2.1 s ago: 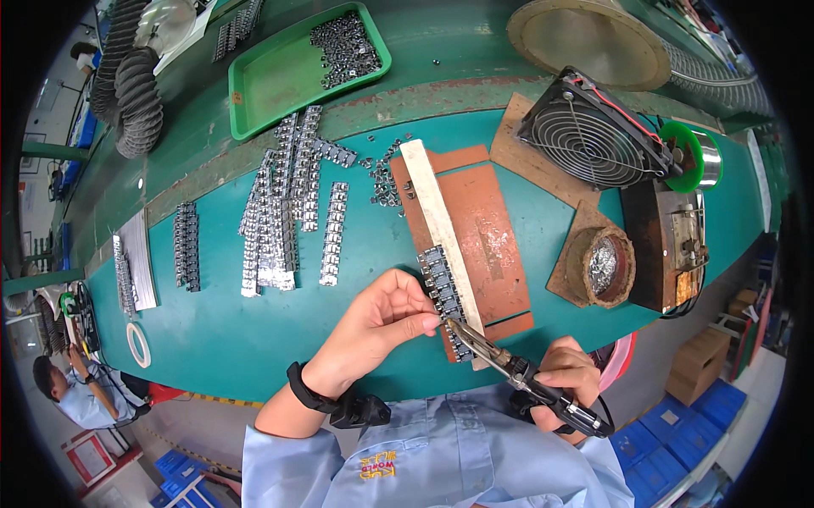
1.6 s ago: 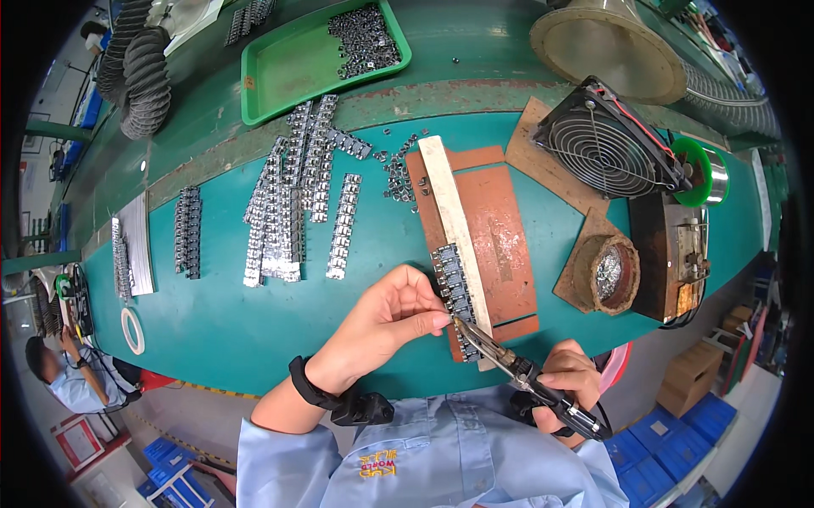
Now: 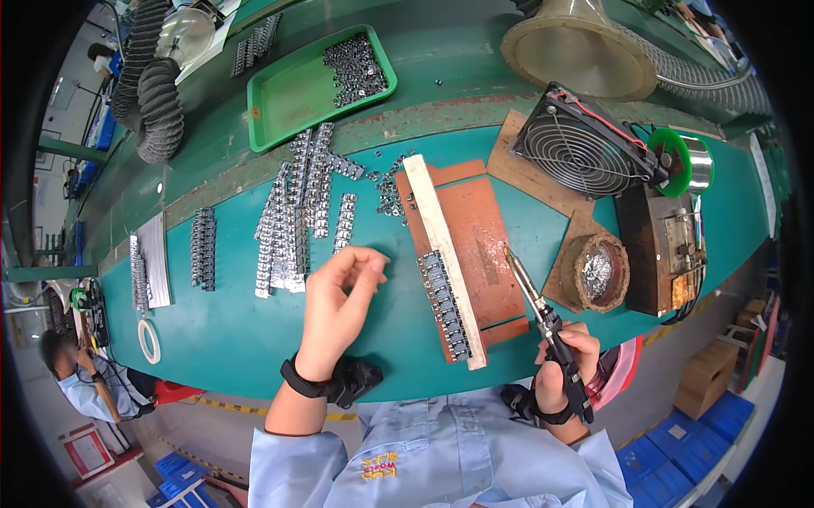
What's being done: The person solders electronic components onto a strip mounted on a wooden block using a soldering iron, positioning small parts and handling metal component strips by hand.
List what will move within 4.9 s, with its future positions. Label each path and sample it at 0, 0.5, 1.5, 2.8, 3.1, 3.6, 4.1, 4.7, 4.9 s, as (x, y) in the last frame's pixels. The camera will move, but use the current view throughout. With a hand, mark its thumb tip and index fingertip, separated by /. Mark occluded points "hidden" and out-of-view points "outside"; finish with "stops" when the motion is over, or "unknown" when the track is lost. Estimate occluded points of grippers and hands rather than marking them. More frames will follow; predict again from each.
black soldering iron: (552, 333) (550, 335) (547, 340) (548, 342) (536, 383) (522, 381) (528, 382) (520, 386) (555, 366)
left hand: (382, 269)/(381, 266) (395, 229)/(391, 221) (421, 335)/(422, 323) (433, 330)/(425, 324) (433, 328)/(426, 323) (439, 330)/(428, 322) (439, 330)/(429, 324) unknown
right hand: (543, 369)/(563, 333) (539, 373)/(560, 337) (535, 373)/(558, 341) (541, 378)/(560, 341) (539, 411)/(548, 377) (524, 411)/(531, 379) (530, 413)/(536, 381) (524, 414)/(531, 383) (544, 403)/(555, 358)

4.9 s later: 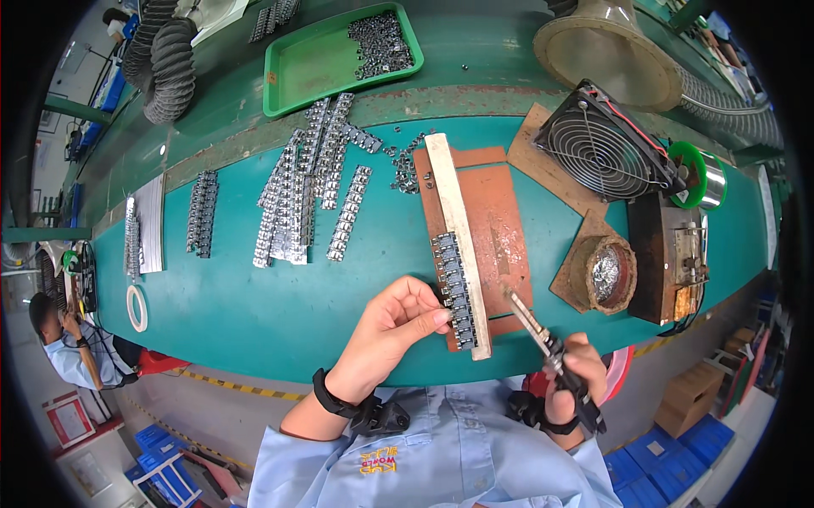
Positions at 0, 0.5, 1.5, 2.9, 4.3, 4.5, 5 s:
black soldering iron: (560, 363) (564, 332) (560, 333) (558, 333) (533, 385) (528, 385) (526, 383)
left hand: (445, 314)/(435, 307) (415, 300)/(418, 294) (409, 259)/(412, 248) (443, 326)/(435, 306) (445, 326)/(436, 318) stops
right hand: (546, 400)/(559, 355) (561, 364)/(571, 326) (556, 366)/(567, 326) (555, 369)/(567, 326) (533, 417)/(541, 386) (528, 414)/(535, 384) (525, 413)/(533, 382)

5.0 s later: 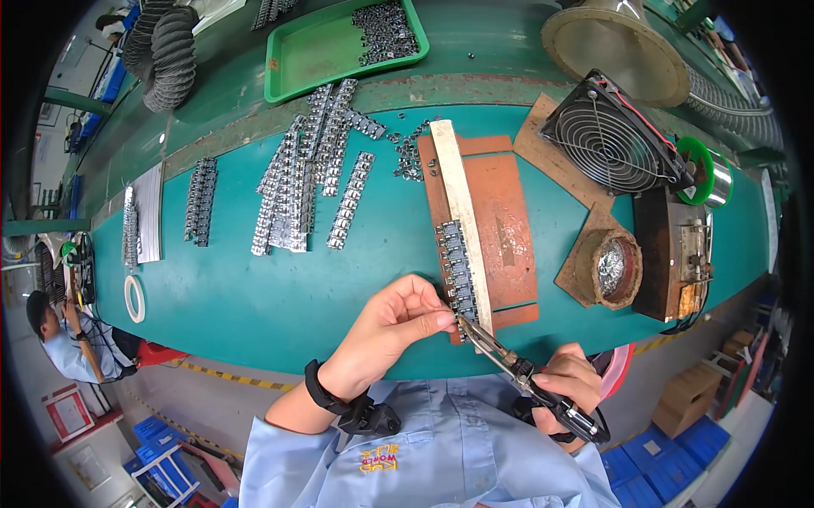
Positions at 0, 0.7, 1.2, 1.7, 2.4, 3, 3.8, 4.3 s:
black soldering iron: (529, 378) (530, 382) (526, 384) (600, 350) (568, 323) (563, 318) (564, 320) (567, 323)
right hand: (527, 409)/(537, 377) (529, 410)/(538, 380) (524, 413)/(535, 383) (583, 376)/(610, 360) (551, 337)/(576, 313) stops

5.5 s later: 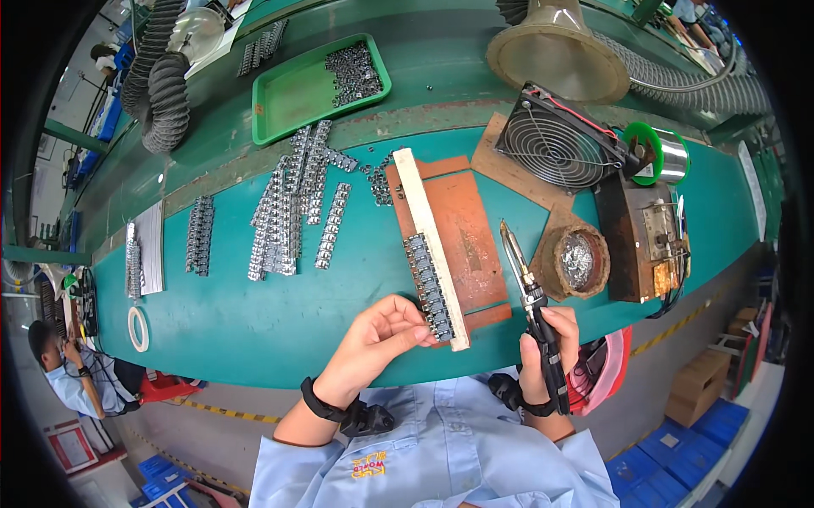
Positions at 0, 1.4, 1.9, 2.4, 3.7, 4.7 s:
black soldering iron: (537, 315) (508, 381) (511, 384) (509, 384) (536, 316) (534, 318)
right hand: (524, 339)/(545, 311) (508, 414)/(519, 377) (512, 411)/(521, 379) (510, 410)/(519, 379) (525, 339)/(543, 305) (521, 335)/(540, 302)

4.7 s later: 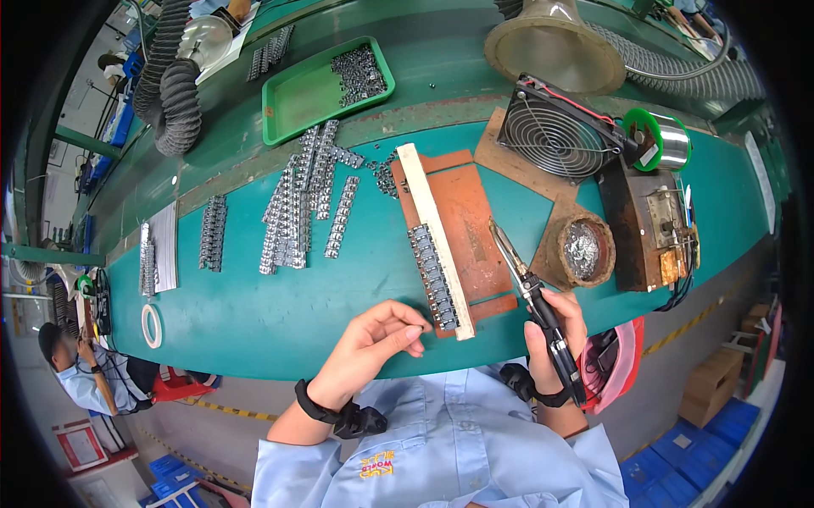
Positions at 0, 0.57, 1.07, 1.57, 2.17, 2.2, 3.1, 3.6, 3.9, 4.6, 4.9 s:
black soldering iron: (539, 309) (540, 309) (539, 308) (539, 335) (537, 368) (536, 374) (524, 379) (517, 382) (517, 382) (602, 338) (592, 328)
left hand: (413, 331)/(415, 325) (430, 330)/(425, 315) (431, 329)/(421, 312) (432, 328)/(422, 311) (433, 329)/(423, 314) (433, 330)/(423, 315) (439, 331)/(427, 315) unknown

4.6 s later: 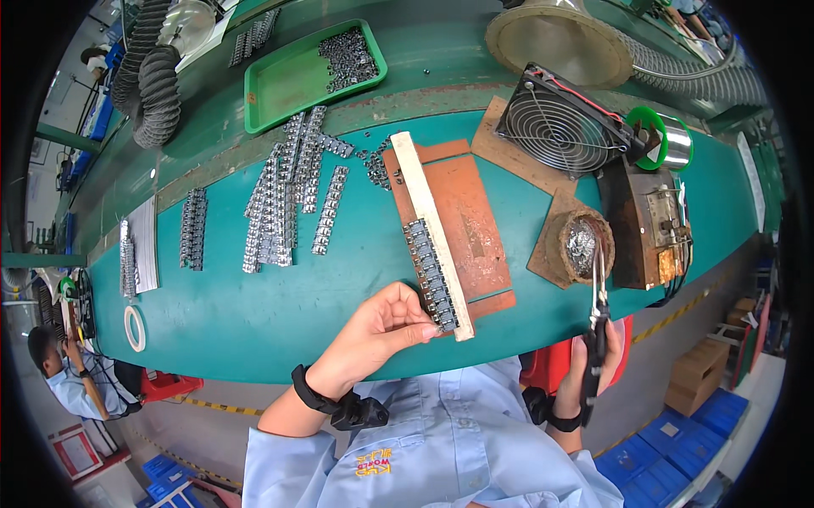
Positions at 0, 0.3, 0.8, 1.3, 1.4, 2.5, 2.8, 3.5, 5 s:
black soldering iron: (598, 333) (590, 324) (541, 296) (540, 293) (541, 294) (543, 294) (547, 297) (542, 296) (538, 309)
metal component strip: (431, 276) (431, 276) (431, 276) (443, 271) (444, 271) (441, 266) (362, 264) (222, 223) (182, 152)
stack of metal component strips: (192, 229) (192, 229) (192, 229) (192, 229) (192, 229) (192, 229) (192, 229) (192, 229) (159, 147)
left hand: (431, 329)/(419, 316) (427, 323)/(422, 316) (422, 317)/(422, 301) (457, 327)/(439, 288) (457, 322)/(440, 285) (449, 311)/(436, 261) (365, 320)/(356, 282) (215, 229)/(178, 227) (181, 154)/(171, 152)
right hand: (578, 350)/(610, 330) (572, 342)/(601, 311) (529, 318)/(550, 279) (527, 312)/(547, 275) (526, 312)/(546, 276) (527, 311)/(546, 277) (532, 310)/(550, 275) (532, 310)/(548, 275) (524, 334)/(546, 295)

